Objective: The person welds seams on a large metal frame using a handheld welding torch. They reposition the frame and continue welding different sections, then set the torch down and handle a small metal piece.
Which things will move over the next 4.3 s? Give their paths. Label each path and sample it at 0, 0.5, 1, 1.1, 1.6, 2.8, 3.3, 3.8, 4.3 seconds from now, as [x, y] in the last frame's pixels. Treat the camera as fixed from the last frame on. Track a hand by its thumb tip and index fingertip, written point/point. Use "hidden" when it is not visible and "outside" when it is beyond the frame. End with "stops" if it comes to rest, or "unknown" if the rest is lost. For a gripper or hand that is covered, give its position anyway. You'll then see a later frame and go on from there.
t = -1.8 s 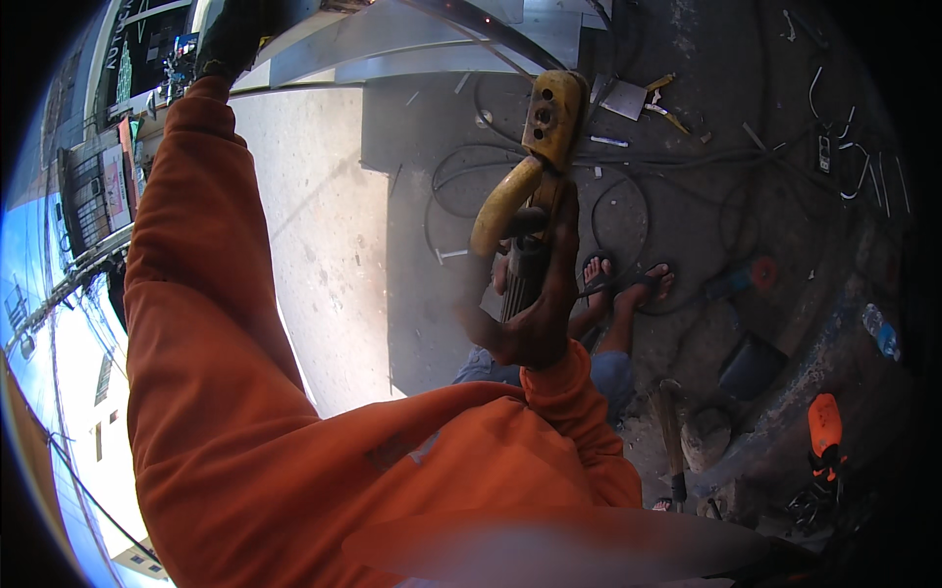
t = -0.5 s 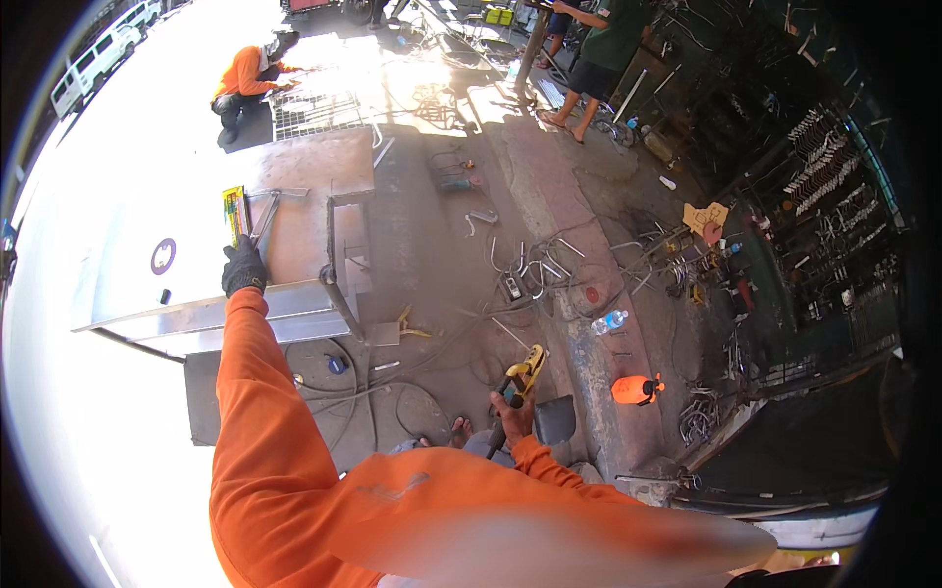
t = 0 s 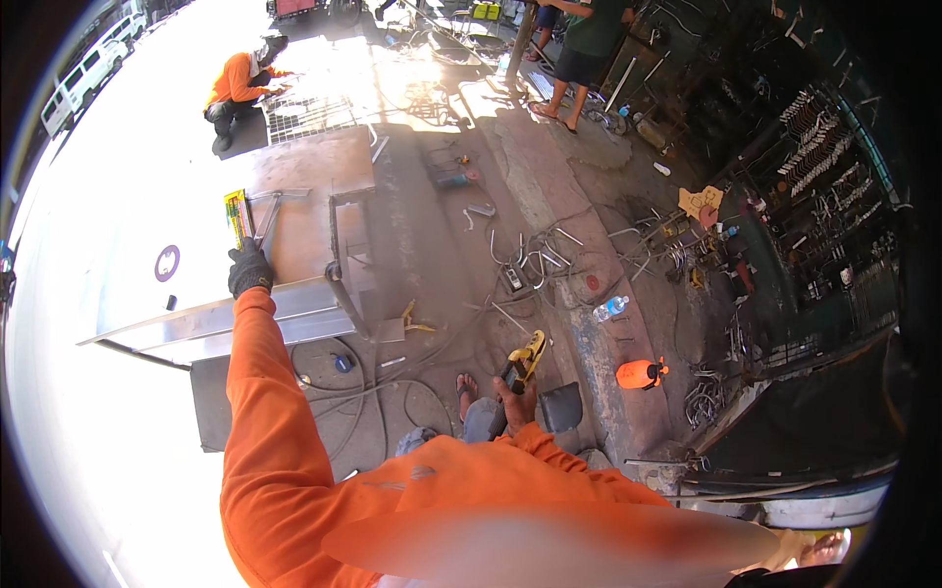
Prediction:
yellow electrode holder (welding torch): [521, 365] [524, 312] [504, 270] [501, 259] [468, 251] [363, 373] [373, 497] [378, 466] [397, 439]
metal chipping hammer: [271, 216] [259, 222] [248, 208] [263, 176] [504, 212] [413, 294] [443, 246] [467, 223] [410, 229]
spare thin welding rod: hidden hidden hidden [232, 200] [474, 250] hidden [360, 455] [376, 425] [401, 406]
left hand: [260, 251]/[249, 241] [251, 255]/[237, 266] [232, 246]/[224, 247] [252, 237]/[246, 231] [486, 258]/[481, 251] [460, 359]/[449, 344] [390, 460]/[383, 451] [401, 434]/[400, 429] [419, 417]/[420, 411]
right hand: [497, 378]/[513, 367] [504, 323]/[519, 315] [507, 272]/[504, 268] [501, 267]/[498, 258] [488, 266]/[467, 281] [464, 363]/[458, 366] [466, 292]/[463, 283] [470, 263]/[465, 267] [406, 256]/[402, 261]

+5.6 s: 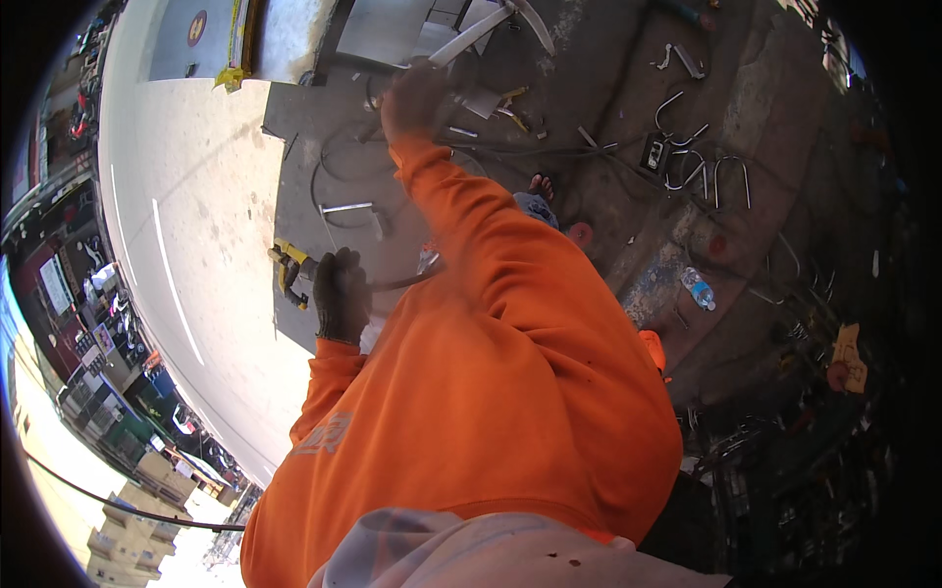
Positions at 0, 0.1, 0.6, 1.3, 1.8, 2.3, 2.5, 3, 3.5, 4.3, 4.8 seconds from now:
yellow electrode holder (welding torch): [300, 265] [300, 264] [301, 262] [300, 264] [300, 270] [309, 267] [319, 259] [349, 233] [349, 229] [372, 210] [490, 146]
metal chipping hammer: [464, 40] [428, 35] [438, 34] [433, 37] [438, 33] [486, 40] [497, 9] outside outside outside outside
spare thin welding rod: [330, 238] [329, 238] [330, 236] [329, 236] [327, 243] [335, 242] [347, 236] [380, 219] [376, 210] [392, 211] [458, 115]
left hand: [326, 257]/[343, 252] [327, 256]/[343, 252] [327, 255]/[344, 251] [330, 257]/[345, 253] [330, 261]/[343, 259] [337, 256]/[350, 253] [357, 253]/[369, 249] [392, 240]/[403, 236] [387, 231]/[399, 227] [404, 221]/[416, 230] [511, 200]/[496, 192]
right hand: [407, 63]/[397, 73] [395, 66]/[394, 75] [409, 64]/[395, 72] [396, 69]/[389, 84] [394, 62]/[382, 74] [424, 66]/[411, 75] [451, 54]/[457, 60] [475, 27]/[493, 31] [478, 12]/[500, 16] outside [532, 139]/[527, 151]

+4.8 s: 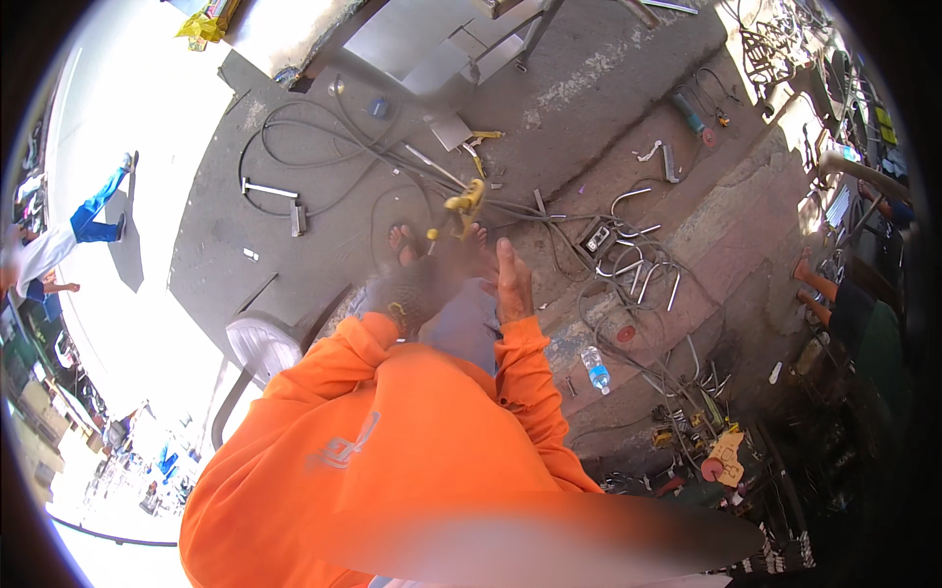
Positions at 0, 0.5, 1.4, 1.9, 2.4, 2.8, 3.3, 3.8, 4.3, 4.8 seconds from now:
yellow electrode holder (welding torch): [458, 218] [569, 265] [475, 210] [476, 219] [470, 207] [473, 201] [473, 208] [474, 215] [476, 201] [477, 199]
spare thin welding rod: [437, 169] [516, 226] hidden hidden hidden hidden hidden hidden hidden hidden
left hand: [462, 288]/[446, 267] [473, 281]/[480, 246] outside outside outside outside outside outside stops
right hand: [509, 236]/[494, 235] [562, 282]/[551, 259] [367, 243]/[502, 228] [380, 243]/[495, 237] [370, 236]/[490, 221] [375, 233]/[492, 219] [384, 232]/[500, 221] [377, 239]/[495, 227] [377, 234]/[493, 220] [383, 229]/[494, 218]

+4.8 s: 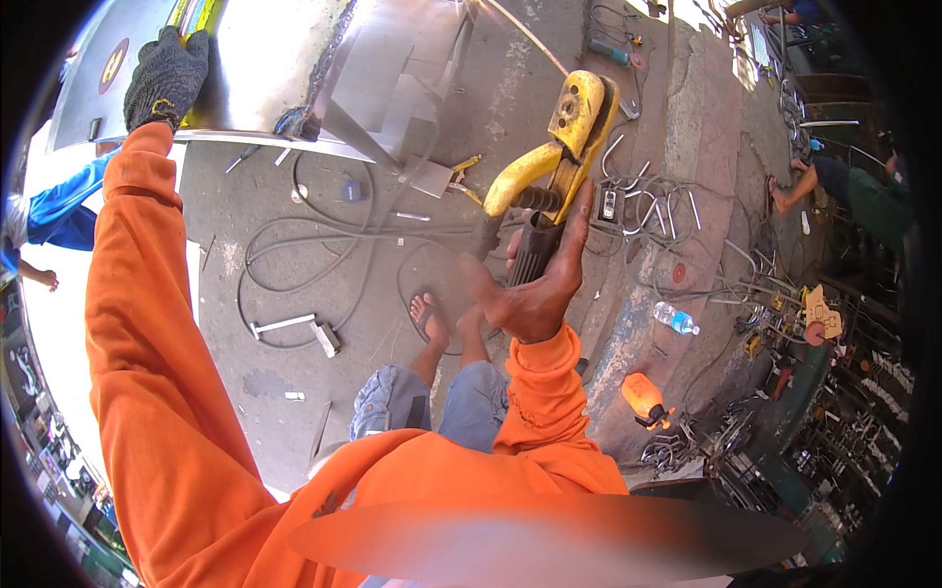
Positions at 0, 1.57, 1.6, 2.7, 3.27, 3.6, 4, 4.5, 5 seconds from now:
yellow electrode holder (welding torch): [559, 173] [571, 183] [571, 183] [562, 188] [556, 184] [558, 184] [567, 203] [502, 193] [499, 183]
left hand: [201, 31]/[171, 37] [199, 32]/[169, 38] [198, 32]/[169, 38] [200, 31]/[169, 39] [198, 33]/[166, 41] [196, 33]/[165, 37] [194, 34]/[164, 41] [184, 37]/[155, 47] [184, 39]/[154, 45]
right hand: [470, 261]/[586, 182] [472, 265]/[588, 186] [472, 266]/[589, 187] [470, 266]/[583, 195] [466, 264]/[580, 192] [468, 260]/[582, 192] [480, 275]/[572, 203] [419, 261]/[518, 196] [441, 246]/[520, 189]

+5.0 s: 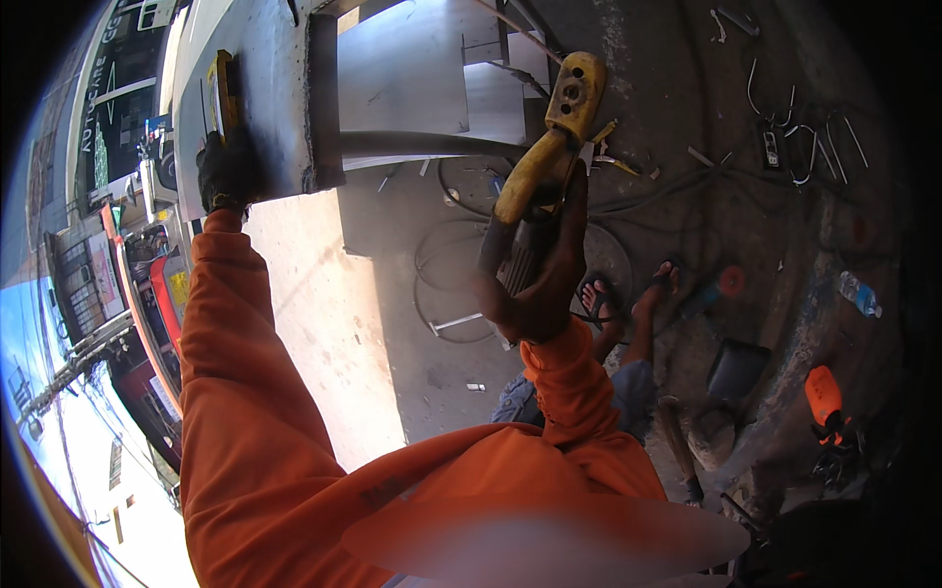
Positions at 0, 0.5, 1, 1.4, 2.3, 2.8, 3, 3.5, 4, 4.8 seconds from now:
yellow electrode holder (welding torch): [548, 162] [547, 156] [556, 160] [547, 153] [571, 184] [543, 162] stops
right hand: [497, 254]/[580, 160] [491, 256]/[579, 156] [501, 256]/[581, 160] [500, 253]/[576, 157] [492, 267]/[595, 180] [463, 276]/[577, 165] stops

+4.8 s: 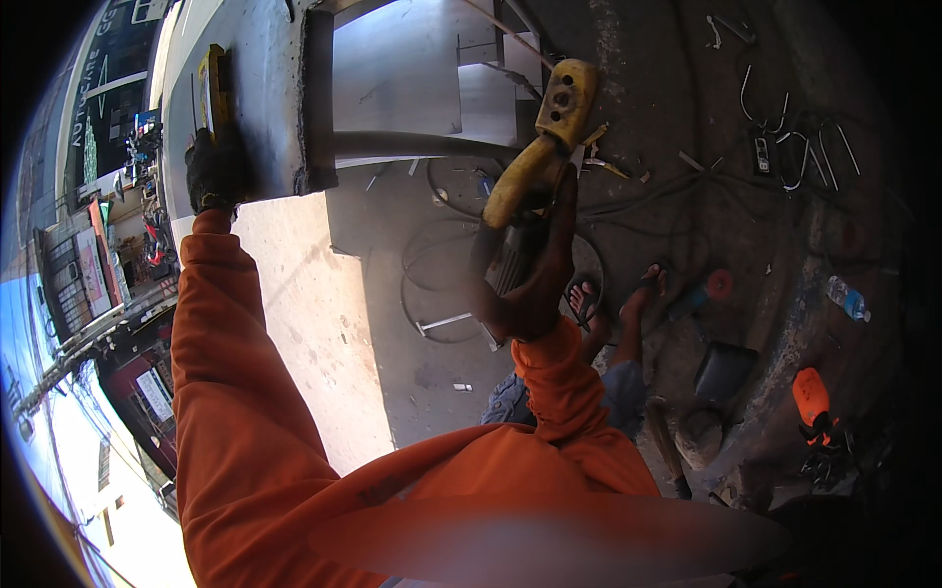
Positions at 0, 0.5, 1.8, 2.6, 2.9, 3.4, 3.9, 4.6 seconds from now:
right hand: [460, 276]/[575, 167] [480, 261]/[580, 167] [487, 249]/[576, 164] [465, 265]/[579, 164] [464, 260]/[573, 160] [470, 263]/[580, 167] [471, 253]/[569, 158] [465, 262]/[576, 161]

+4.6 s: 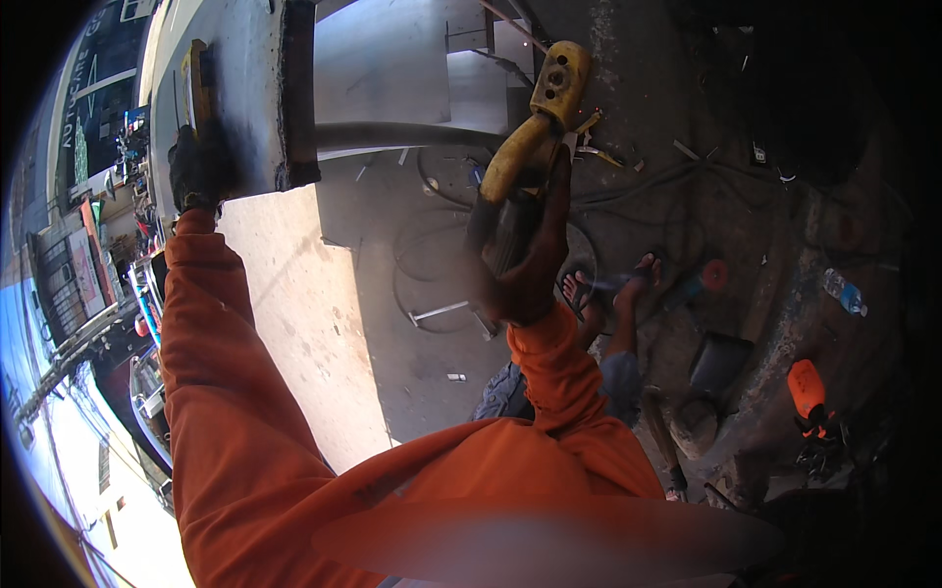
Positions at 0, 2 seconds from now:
yellow electrode holder (welding torch): [534, 144] [626, 166]
right hand: [452, 257]/[568, 151] [630, 233]/[652, 147]

